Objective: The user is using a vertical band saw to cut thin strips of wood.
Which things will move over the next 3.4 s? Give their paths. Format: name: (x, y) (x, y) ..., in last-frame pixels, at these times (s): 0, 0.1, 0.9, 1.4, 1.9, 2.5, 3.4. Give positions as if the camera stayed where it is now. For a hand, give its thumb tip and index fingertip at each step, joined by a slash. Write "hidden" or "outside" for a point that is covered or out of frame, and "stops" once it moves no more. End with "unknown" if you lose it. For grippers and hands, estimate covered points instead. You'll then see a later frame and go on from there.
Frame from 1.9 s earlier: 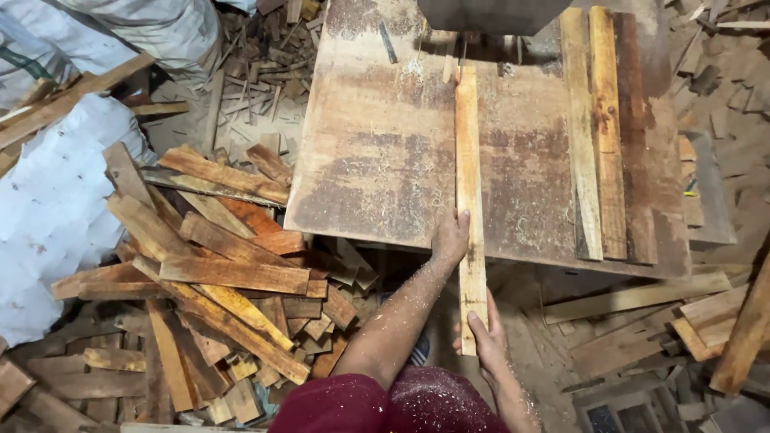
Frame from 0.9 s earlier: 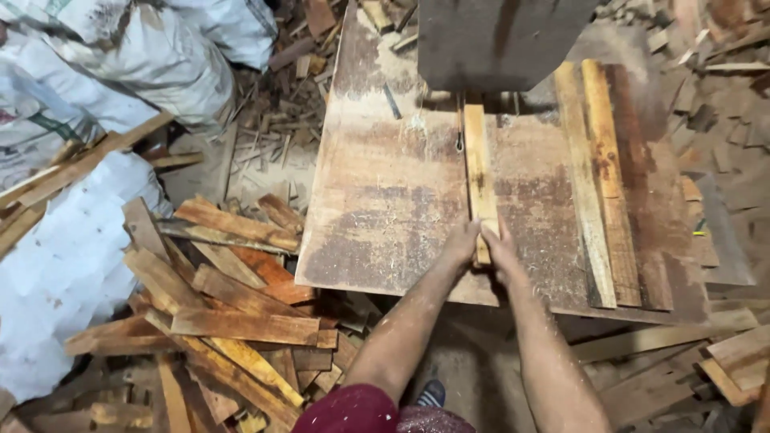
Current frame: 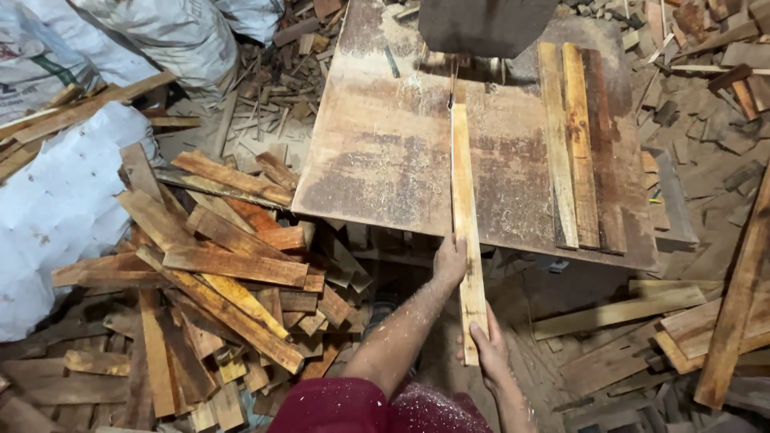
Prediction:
pale wooden plank with dark knot marks: (466, 231) (465, 227) (465, 204) (468, 180) (469, 213) (466, 202) (463, 148)
left hand: (463, 238)/(460, 236) (462, 234)/(460, 232) (459, 213)/(458, 213) (462, 190)/(460, 190) (461, 223)/(458, 220) (460, 212)/(458, 211) (457, 145)/(455, 150)
right hand: (473, 325)/(482, 303) (472, 321)/(482, 298) (469, 295)/(480, 273) (473, 270)/(484, 251) (474, 314)/(488, 295) (472, 302)/(486, 284) (468, 213)/(479, 200)

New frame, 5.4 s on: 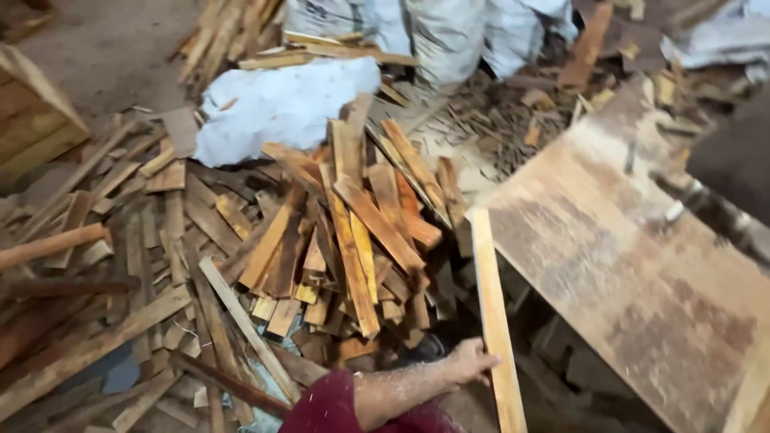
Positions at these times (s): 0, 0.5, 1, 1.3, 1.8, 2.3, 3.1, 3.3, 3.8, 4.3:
pale wooden plank with dark knot marks: (497, 331) outside hidden hidden hidden hidden hidden hidden hidden hidden
pale yellow tapered wooden plank: outside outside outside (754, 305) (712, 358) (615, 416) (574, 376) (582, 365) (593, 340) (595, 342)
left hand: (499, 354)/(500, 347) (393, 116)/(392, 122) (461, 318)/(455, 314) (450, 287)/(442, 283) (528, 395)/(526, 386) outside (563, 409)/(568, 417) (571, 393)/(572, 403) (584, 372)/(584, 381) (586, 372)/(587, 383)

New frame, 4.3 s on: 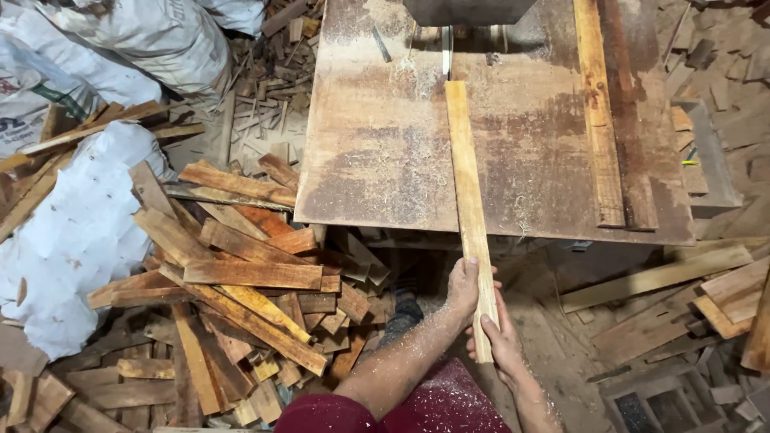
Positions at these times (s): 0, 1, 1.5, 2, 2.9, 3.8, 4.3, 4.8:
pale yellow tapered wooden plank: (470, 219) (473, 161) (472, 129) (475, 148) (471, 231) (470, 199) (469, 161) (472, 132)
left hand: (471, 257)/(481, 262) (475, 200)/(485, 208) (471, 147)/(479, 157) (473, 168)/(479, 176) (474, 264)/(482, 270) (471, 237)/(478, 244) (472, 197)/(480, 206) (472, 153)/(479, 163)
right hand: (484, 316)/(494, 290) (487, 253)/(498, 230) (481, 194)/(492, 175) (482, 216)/(493, 195) (486, 324)/(495, 299) (482, 292)/(492, 270) (483, 248)/(493, 227) (483, 197)/(492, 178)

